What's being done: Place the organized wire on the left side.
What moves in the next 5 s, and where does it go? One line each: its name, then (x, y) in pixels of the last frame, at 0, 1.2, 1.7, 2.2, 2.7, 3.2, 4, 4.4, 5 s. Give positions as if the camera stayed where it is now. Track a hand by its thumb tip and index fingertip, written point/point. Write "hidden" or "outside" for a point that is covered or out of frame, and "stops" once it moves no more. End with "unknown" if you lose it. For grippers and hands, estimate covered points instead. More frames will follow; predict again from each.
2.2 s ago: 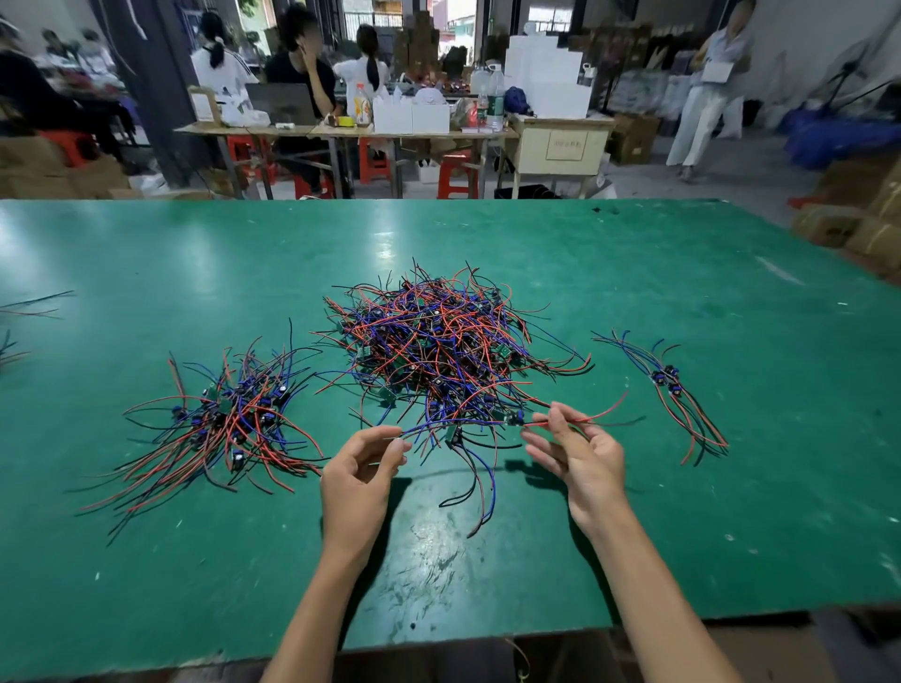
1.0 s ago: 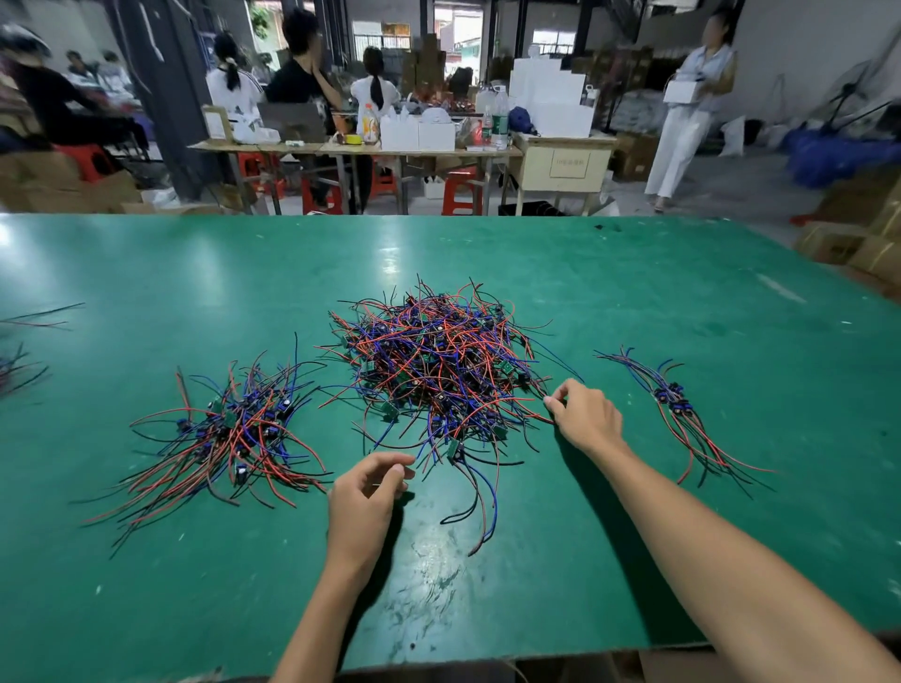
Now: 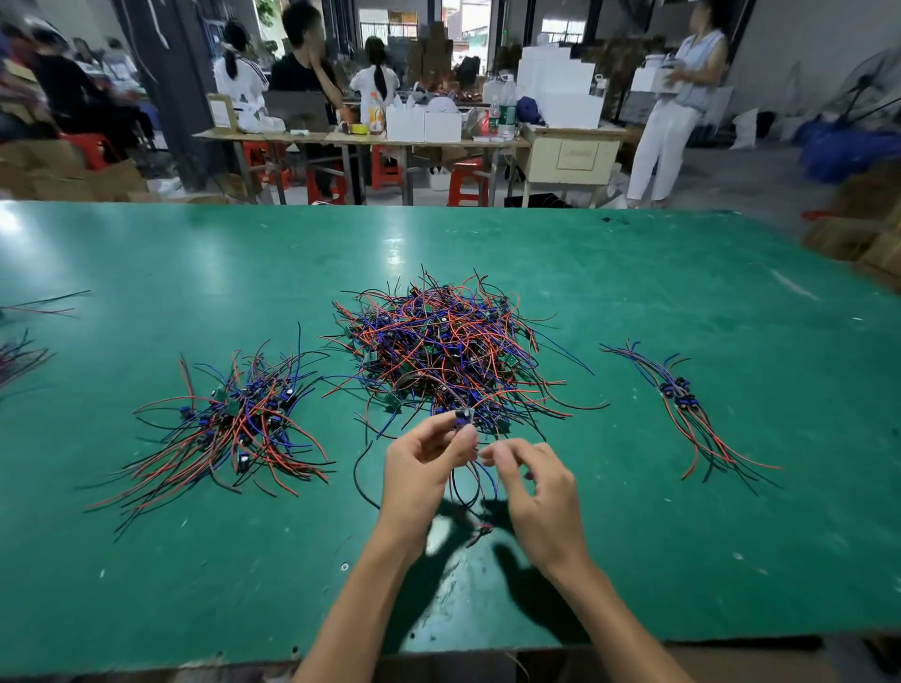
small circuit board with red, black and blue wires: (463, 418) (513, 438) (511, 449) (513, 454) (226, 414) hidden hidden hidden hidden
loose black wire: hidden hidden hidden (368, 486) (368, 486) (385, 487) (413, 488) (469, 457) (353, 413)
small circuit board with red, black and blue wires: (457, 443) (457, 443) (457, 443) (457, 443) (457, 443) (480, 430) (510, 455) (501, 454) (509, 452)
left hand: (471, 431)/(468, 421) (432, 451)/(445, 447) (434, 460)/(436, 442) (500, 456)/(499, 461) (259, 428)/(237, 408) (412, 468)/(415, 437) (399, 465)/(398, 472) (472, 456)/(464, 443) (383, 422)/(382, 403)
right hand: (496, 448)/(482, 458) (537, 433)/(542, 429) (532, 445)/(538, 423) (525, 442)/(528, 420) (468, 469)/(475, 454) (520, 461)/(509, 432) (511, 456)/(509, 454) (497, 459)/(498, 466) (505, 449)/(523, 432)

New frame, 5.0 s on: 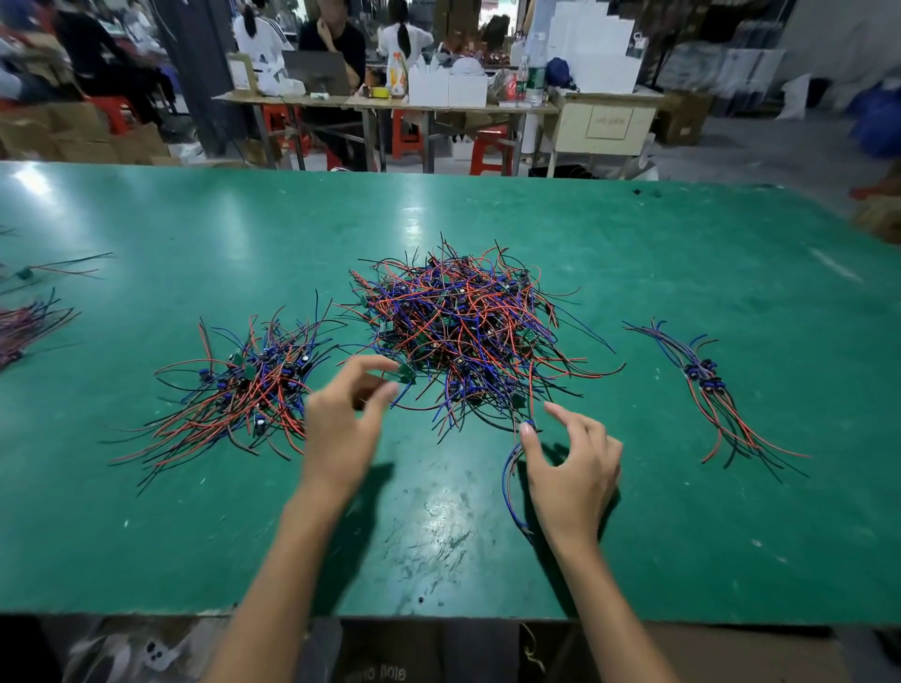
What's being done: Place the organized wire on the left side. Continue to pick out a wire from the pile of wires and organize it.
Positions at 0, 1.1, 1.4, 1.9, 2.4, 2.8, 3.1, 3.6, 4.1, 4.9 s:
loose black wire: (369, 380) (336, 376) stops
small circuit board with red, black and blue wires: (525, 427) (530, 437) (513, 430) (515, 445) (512, 436) (480, 445) (484, 459) (475, 452) (475, 464) (486, 466)
left hand: (399, 390)/(399, 372) (509, 446)/(521, 430) (490, 441)/(507, 430) (496, 449)/(512, 430) (496, 440)/(492, 413) (471, 455)/(474, 430) (490, 427)/(501, 454) (504, 446)/(507, 450) (505, 458)/(511, 455) (511, 456)/(519, 460)
right hand: (522, 423)/(541, 407) (540, 431)/(536, 423) (527, 438)/(525, 415) (528, 443)/(529, 431) (546, 436)/(544, 429) (545, 426)/(542, 419) (545, 435)/(542, 427) (543, 423)/(535, 431) (523, 434)/(519, 444) (539, 423)/(533, 439)

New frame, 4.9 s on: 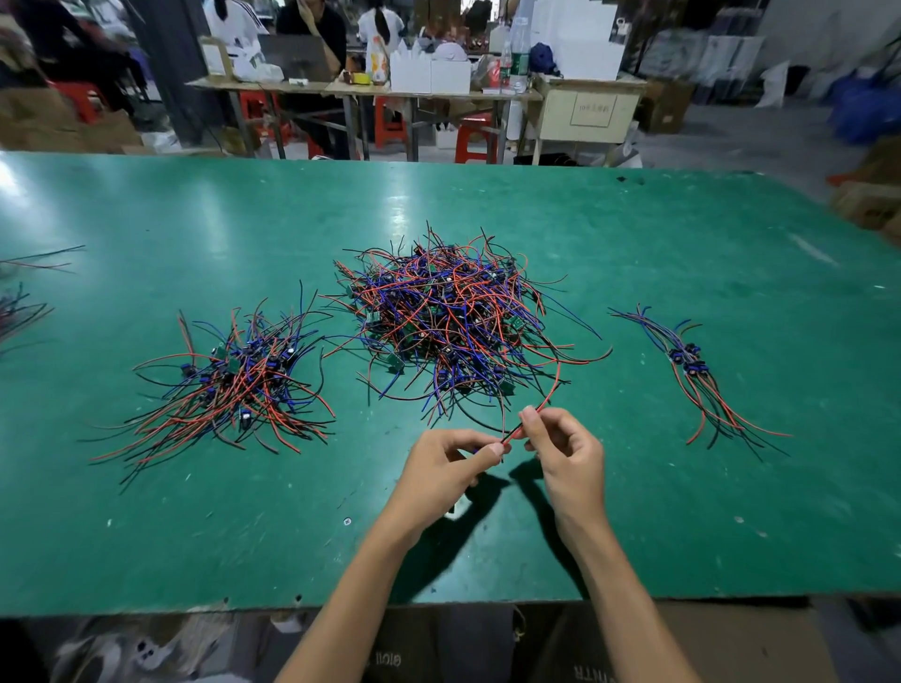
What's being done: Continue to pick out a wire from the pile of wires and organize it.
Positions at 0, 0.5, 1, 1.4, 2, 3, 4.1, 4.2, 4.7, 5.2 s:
small circuit board with red, black and blue wires: (474, 453) (474, 457) (472, 459) (474, 454) (471, 390) (487, 415) (494, 431) (493, 428) (485, 442) (483, 445)
left hand: (500, 443)/(508, 447) (502, 448)/(509, 438) (499, 446)/(503, 445) (496, 442)/(501, 447) (478, 366)/(491, 362) (474, 414)/(467, 404) (465, 408)/(465, 397) (502, 423)/(508, 417) (496, 430)/(504, 437) (490, 432)/(494, 431)
right hand: (526, 410)/(521, 426) (506, 430)/(485, 439) (529, 384)/(510, 387) (539, 377)/(524, 376) (462, 438)/(463, 421) (526, 394)/(493, 401) (518, 407)/(511, 397) (518, 409)/(510, 399) (507, 411)/(504, 429) (499, 417)/(496, 425)

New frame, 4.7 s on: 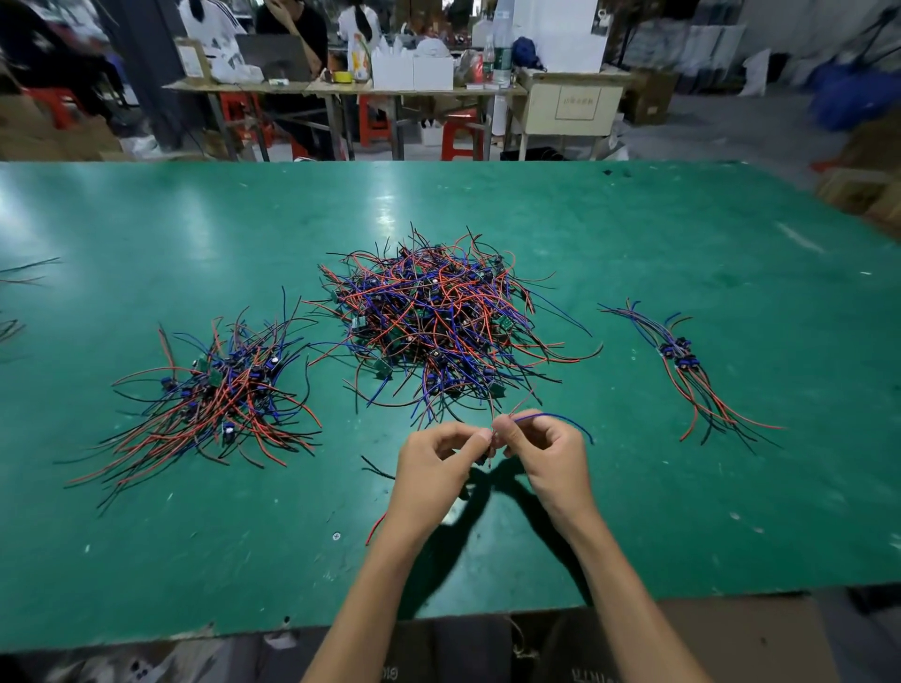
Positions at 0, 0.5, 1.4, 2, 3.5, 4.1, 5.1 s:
small circuit board with red, black and blue wires: (476, 448) (473, 452) (483, 453) (487, 466) (543, 421) (553, 426) (545, 415)
left hand: (486, 435)/(494, 442) (481, 438)/(484, 437) (495, 450)/(505, 452) (502, 458)/(506, 465) (443, 435)/(448, 419) (441, 456)/(439, 414) (441, 455)/(451, 427)
right hand: (497, 416)/(494, 433) (489, 423)/(487, 430) (502, 422)/(483, 431) (566, 384)/(550, 380) (573, 389)/(575, 393) (580, 387)/(586, 394) (575, 386)/(570, 394)

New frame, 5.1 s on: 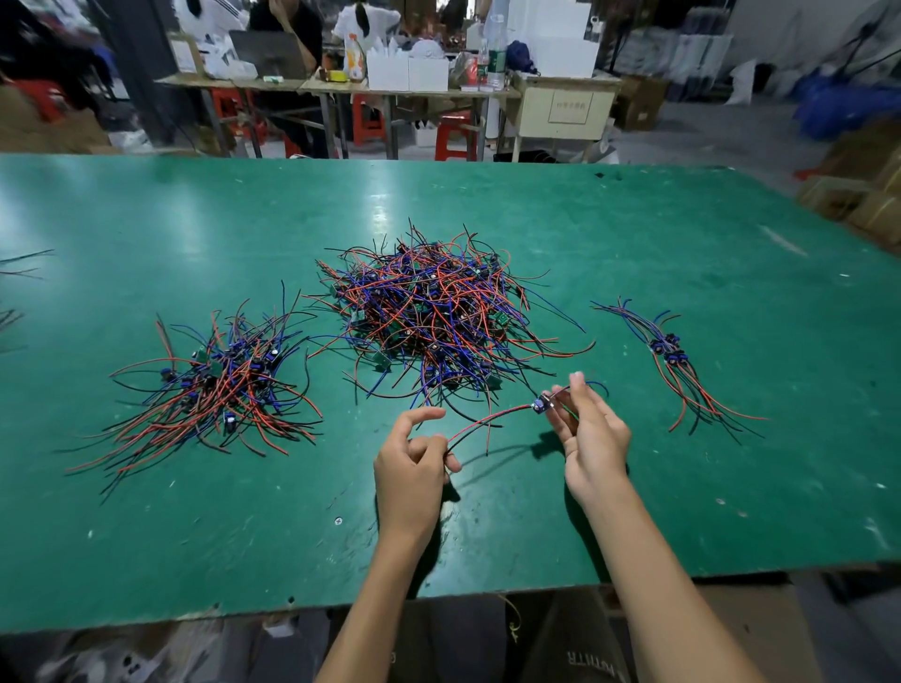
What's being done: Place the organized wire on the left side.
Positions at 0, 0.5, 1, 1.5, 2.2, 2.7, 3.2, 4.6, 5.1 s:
small circuit board with red, black and blue wires: (542, 403) (653, 307) (646, 356) stops
small circuit board with red, black and blue wires: hidden hidden hidden (498, 365) (470, 404) (242, 367) hidden hidden hidden
small circuit board with red, black and blue wires: hidden hidden hidden hidden hidden hidden (513, 344) (462, 343) (480, 410)
left hand: (441, 442)/(451, 415) (435, 433)/(446, 413) (430, 433)/(447, 416) (450, 432)/(464, 422) (468, 391)/(479, 392) (249, 363)/(239, 363) (335, 385)/(330, 366) (469, 320)/(480, 343) (475, 379)/(494, 422)
right hand: (570, 377)/(565, 385) (652, 273)/(634, 282) (512, 358)/(522, 354) (537, 381)/(523, 392) (482, 432)/(483, 447) (517, 377)/(531, 364) (555, 377)/(547, 383) (511, 405)/(505, 416) (496, 395)/(482, 409)

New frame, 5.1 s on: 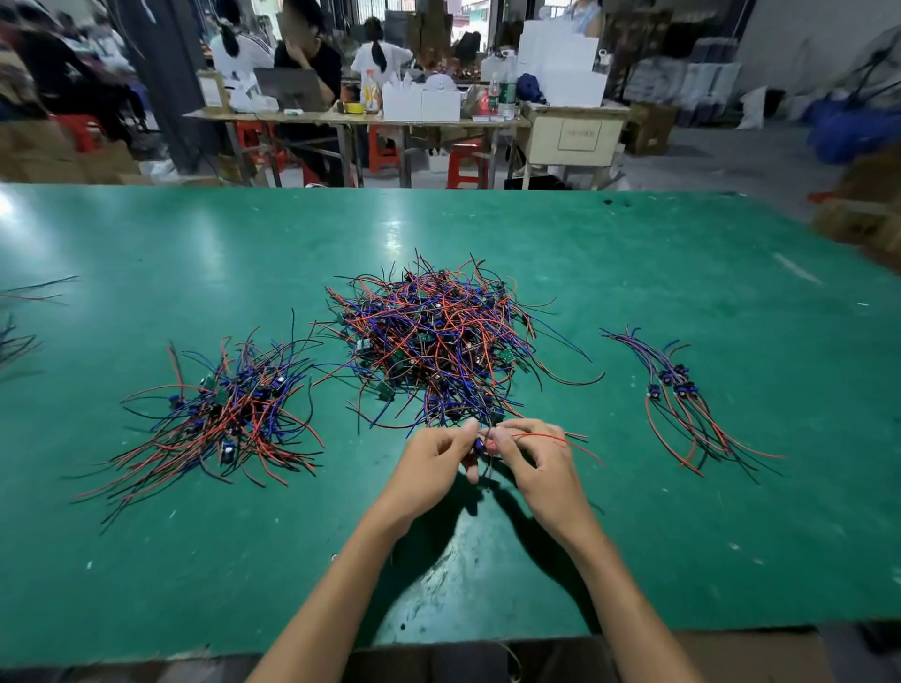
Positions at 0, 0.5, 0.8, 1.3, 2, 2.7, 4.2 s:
small circuit board with red, black and blue wires: (480, 444) (472, 458) (474, 460) (472, 466) (474, 475) (471, 465) (481, 478)
left hand: (474, 413)/(494, 457) (492, 454)/(495, 455) (488, 450)/(501, 458) (493, 463)/(496, 467) (493, 465)/(497, 476) (486, 460)/(499, 458) (498, 471)/(504, 480)
right hand: (496, 429)/(483, 443) (494, 438)/(496, 441) (502, 435)/(493, 427) (493, 446)/(493, 446) (503, 442)/(498, 434) (490, 455)/(477, 447) (577, 422)/(552, 413)

